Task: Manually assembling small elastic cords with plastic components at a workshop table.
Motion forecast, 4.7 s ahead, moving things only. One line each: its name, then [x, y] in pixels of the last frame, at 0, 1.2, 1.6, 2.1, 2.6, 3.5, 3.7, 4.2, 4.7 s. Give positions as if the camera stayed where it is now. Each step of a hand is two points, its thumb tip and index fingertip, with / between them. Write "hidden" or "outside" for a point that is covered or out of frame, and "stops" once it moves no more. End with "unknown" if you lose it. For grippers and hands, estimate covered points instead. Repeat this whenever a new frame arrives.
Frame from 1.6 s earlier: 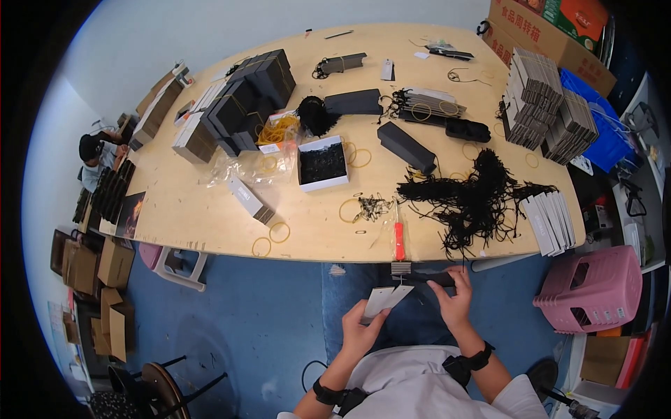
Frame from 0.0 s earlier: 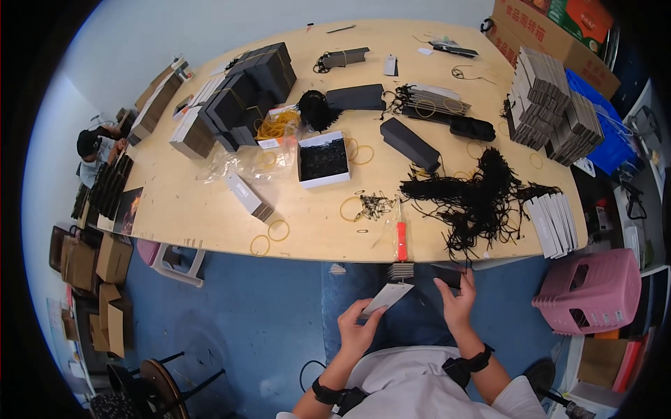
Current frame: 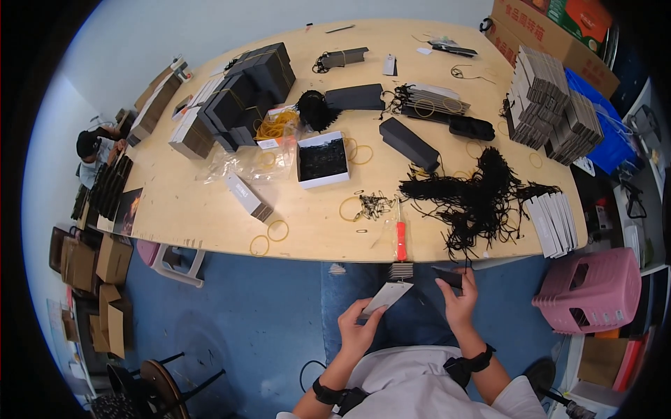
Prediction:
bunch of black card tags: [449, 277] [440, 276] [428, 288] [432, 288] [428, 281] stops
small bunch of white card tags: hidden hidden hidden hidden hidden [239, 190] [237, 189] [236, 188] [304, 261]
left hand: [383, 307]/[377, 302] [397, 309]/[390, 302] [396, 303]/[392, 300] [365, 292]/[366, 286] [257, 213]/[244, 215] [254, 197]/[237, 204] [254, 199]/[234, 202] [240, 201]/[232, 205] [296, 283]/[295, 279]
right hand: [436, 280]/[445, 278] [432, 284]/[440, 279] [429, 301]/[439, 291] [423, 289]/[433, 285] [418, 283]/[426, 281] [417, 286]/[425, 284] [416, 287]/[424, 284] [416, 286]/[425, 281] [416, 284]/[422, 279]

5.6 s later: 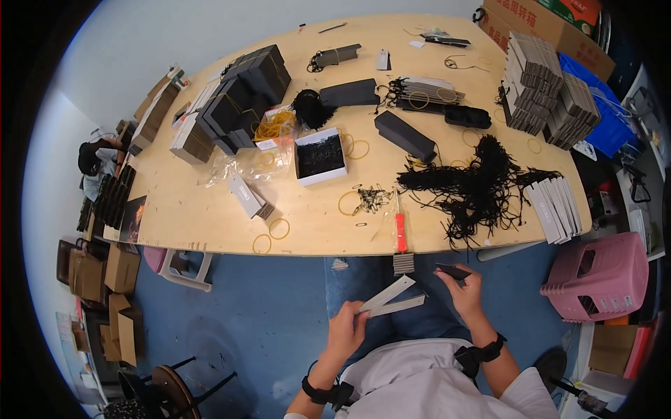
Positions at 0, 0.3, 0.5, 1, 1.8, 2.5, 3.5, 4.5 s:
bunch of black card tags: [453, 271] [442, 277] [429, 284] [425, 278] [428, 273] [437, 269] [427, 280] [428, 281]
small bunch of white card tags: [388, 296] [385, 292] [382, 289] [361, 303] [382, 304] [384, 296] [368, 294] [404, 314]
left hand: [367, 311]/[363, 305] [367, 307]/[360, 301] [365, 301]/[355, 299] [349, 315]/[346, 308] [368, 318]/[360, 313] [371, 307]/[359, 303] [356, 296]/[346, 294] [398, 304]/[394, 281]
right hand: [440, 274]/[441, 270] [441, 285]/[441, 279] [437, 293]/[435, 288] [430, 282]/[437, 276] [429, 278]/[434, 273] [431, 274]/[433, 268] [422, 283]/[433, 282] [428, 287]/[431, 281]

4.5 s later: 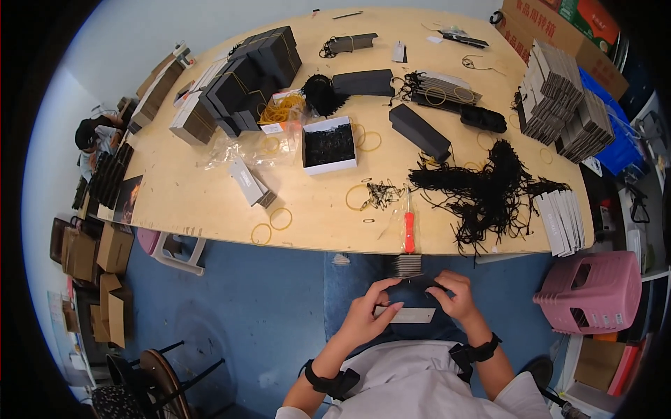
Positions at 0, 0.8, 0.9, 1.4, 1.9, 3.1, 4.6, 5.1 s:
small bunch of white card tags: [405, 315] [386, 300] [390, 299] [396, 295] [398, 296] [409, 284] hidden hidden
small black safety pin: hidden hidden hidden hidden hidden hidden [383, 227] [411, 227]
left hand: [399, 305]/[396, 281] [371, 311]/[367, 310] [373, 309]/[368, 308] [382, 303]/[379, 300] [382, 301]/[380, 298] [399, 289]/[391, 285] [381, 229]/[378, 229] [406, 232]/[402, 220]
right hand: [430, 289]/[433, 283] [415, 290]/[419, 287] [411, 293]/[415, 289] [412, 290]/[413, 287] [411, 291]/[412, 290] [416, 284]/[427, 278] [431, 218]/[429, 210] [420, 223]/[419, 213]

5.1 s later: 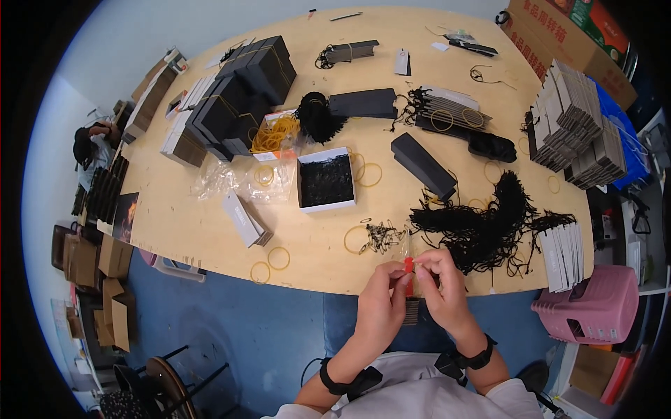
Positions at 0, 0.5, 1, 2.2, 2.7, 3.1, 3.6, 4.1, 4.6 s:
small black safety pin: [410, 272] [416, 278] [419, 280] [436, 321] [426, 298] [444, 324] [447, 324] [433, 306] [445, 309]
black elastic cord: hidden hidden hidden [450, 270] [434, 306] [446, 316] [450, 321] [445, 316] [449, 307]
left hand: [406, 277]/[402, 266] [411, 280]/[405, 270] [412, 282]/[413, 278] [434, 326]/[433, 319] [420, 299]/[423, 295] [439, 332]/[445, 325] [440, 330]/[446, 325] [426, 309]/[429, 304] [442, 312]/[443, 307]
right hand: [420, 269]/[419, 259] [421, 270]/[424, 270] [424, 277]/[427, 275] [463, 259]/[469, 264] [444, 322]/[450, 321] [446, 318]/[448, 306] [448, 316]/[449, 309] [459, 315]/[460, 314] [447, 311]/[450, 305]

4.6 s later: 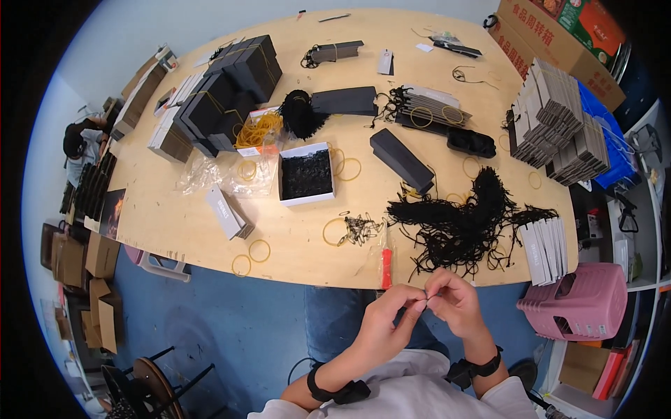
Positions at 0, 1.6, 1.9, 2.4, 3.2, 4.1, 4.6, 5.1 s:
black elastic cord: [428, 299] [420, 298] [410, 298] [417, 310] [412, 305] [406, 305] [405, 298] [413, 307]
left hand: [422, 304]/[422, 299] [405, 300]/[406, 296] [401, 296]/[406, 296] [414, 315]/[415, 311] [406, 309]/[413, 305] [401, 306]/[402, 304] [399, 301]/[398, 305] [405, 300]/[409, 301]
right hand: [426, 302]/[429, 297] [433, 299]/[438, 294] [416, 308]/[422, 303] [422, 302]/[422, 300] [419, 308]/[416, 298] [419, 307]/[416, 299] [418, 309]/[412, 296] [418, 306]/[418, 298]

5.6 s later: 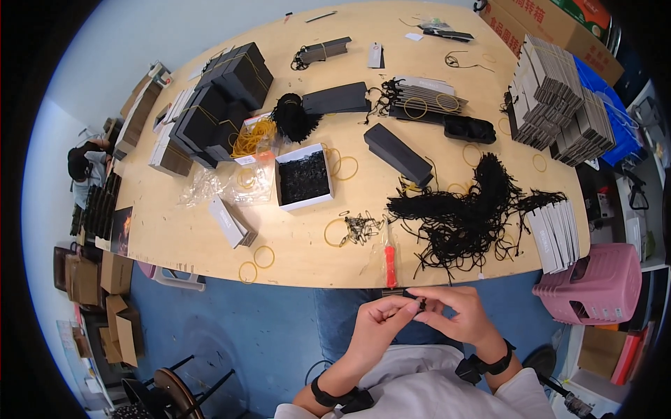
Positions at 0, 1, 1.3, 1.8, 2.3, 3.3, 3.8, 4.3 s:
black elastic cord: [418, 302] [431, 318] [441, 304] [438, 298] [421, 299] [411, 320] [407, 331] [435, 362]
left hand: [411, 304]/[417, 305] [380, 329]/[379, 328] [388, 318]/[383, 316] [387, 313]/[380, 314] [383, 313]/[387, 311] [390, 319]/[387, 318] [397, 339]/[398, 336] [421, 366]/[430, 360]
right hand: [418, 309]/[416, 297] [443, 319]/[444, 314] [457, 305]/[457, 303] [451, 298]/[451, 295] [429, 301]/[427, 301] [431, 318]/[426, 315] [419, 337]/[423, 333] [418, 357]/[412, 336]

